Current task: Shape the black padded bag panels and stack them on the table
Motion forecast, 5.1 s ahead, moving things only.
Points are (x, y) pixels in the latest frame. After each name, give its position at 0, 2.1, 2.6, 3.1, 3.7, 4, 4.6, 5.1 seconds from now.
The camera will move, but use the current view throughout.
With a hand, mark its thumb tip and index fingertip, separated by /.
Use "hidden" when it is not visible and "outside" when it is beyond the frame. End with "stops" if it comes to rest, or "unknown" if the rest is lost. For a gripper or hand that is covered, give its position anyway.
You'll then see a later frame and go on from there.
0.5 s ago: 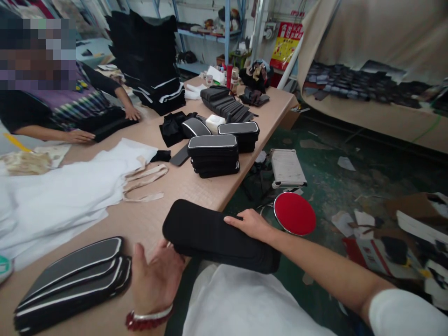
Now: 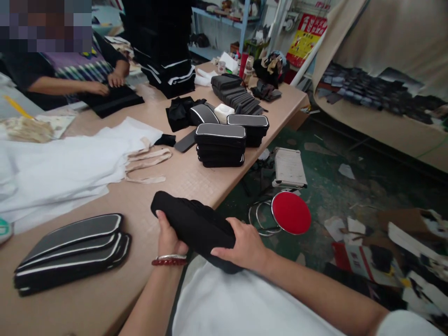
bunch of black padded panels: (198, 231) (169, 188) (182, 183) (187, 177) (194, 186) (203, 182) (201, 186) (201, 186)
bunch of black padded panels: (70, 241) (70, 241) (70, 241) (70, 241) (70, 241) (70, 241) (70, 241) (82, 251)
bunch of black padded panels: (76, 268) (76, 268) (76, 268) (76, 268) (76, 268) (76, 268) (76, 268) (66, 276)
left hand: (164, 211)/(184, 204) (128, 188)/(144, 180) (143, 171)/(154, 169) (156, 163)/(165, 164) (170, 171)/(170, 173) (171, 174)/(169, 172) (16, 310)/(49, 294) (43, 265)/(51, 262)
right hand: (212, 251)/(225, 220) (187, 194)/(193, 186) (196, 193)/(201, 172) (205, 184)/(199, 169) (213, 173)/(216, 169) (218, 176)/(222, 170) (60, 236)/(73, 227) (54, 268)/(81, 234)

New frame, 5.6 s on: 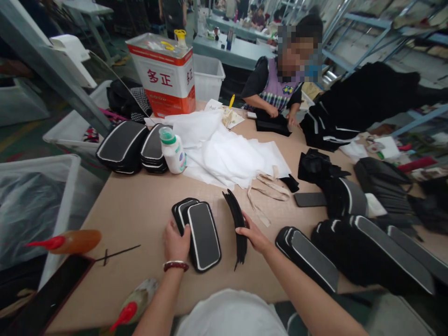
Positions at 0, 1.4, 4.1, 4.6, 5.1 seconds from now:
bunch of black padded panels: (237, 227) (298, 283) hidden hidden outside
bunch of black padded panels: (199, 233) (231, 236) stops
left hand: (190, 224)/(179, 218) (288, 269)/(290, 252) unknown
right hand: (238, 228)/(240, 211) (328, 324)/(339, 314) unknown

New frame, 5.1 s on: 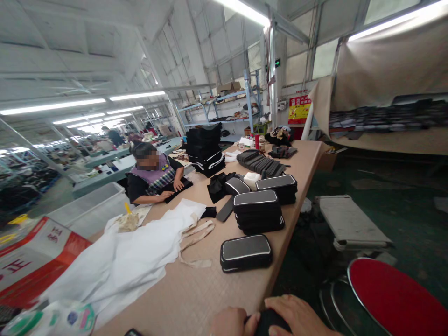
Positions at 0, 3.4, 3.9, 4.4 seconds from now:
bunch of black padded panels: (270, 324) (259, 290) (278, 310) (280, 308)
left hand: (255, 314)/(246, 330) (213, 320)/(223, 294) unknown
right hand: (270, 331)/(269, 313) (291, 272)/(274, 275) (296, 279)/(280, 280) (295, 274)/(275, 283)

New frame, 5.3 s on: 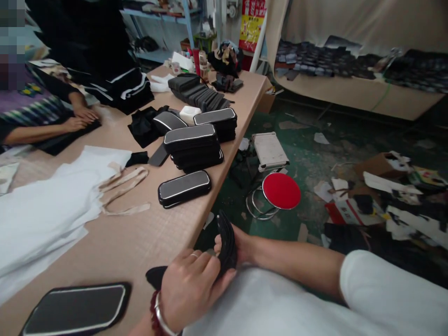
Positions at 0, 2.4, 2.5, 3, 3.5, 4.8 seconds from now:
bunch of black padded panels: (224, 252) (210, 255) (210, 256) (161, 240) (170, 231) (180, 192)
left hand: (228, 273)/(213, 277) (168, 272)/(172, 278) (166, 266)/(163, 281) (142, 253)/(142, 244) (144, 255)/(138, 238) unknown
right hand: (221, 221)/(222, 241) (213, 224)/(210, 235) (206, 261)/(204, 239) (179, 235)/(171, 229) (192, 223)/(184, 204) (103, 287)/(103, 274)

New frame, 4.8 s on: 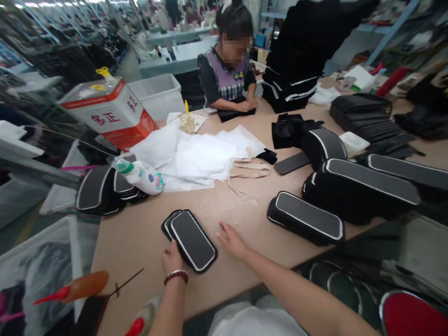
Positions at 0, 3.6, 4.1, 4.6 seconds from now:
right hand: (219, 236)/(219, 223) (347, 309)/(336, 293) (376, 326)/(340, 292) (355, 307)/(337, 292)

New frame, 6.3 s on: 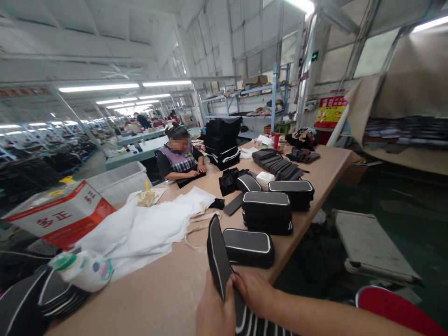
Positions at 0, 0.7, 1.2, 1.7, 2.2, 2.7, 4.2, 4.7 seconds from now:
bunch of black padded panels: (225, 275) (198, 279) (198, 286) (177, 284) (175, 275) (195, 291) (245, 237) (235, 242)
left hand: (227, 281)/(220, 268) (200, 274)/(193, 268) (195, 281)/(187, 275) (173, 288)/(171, 281) (182, 283)/(175, 275) (177, 319)/(173, 299) (225, 235)/(223, 235) (121, 277)/(122, 282)

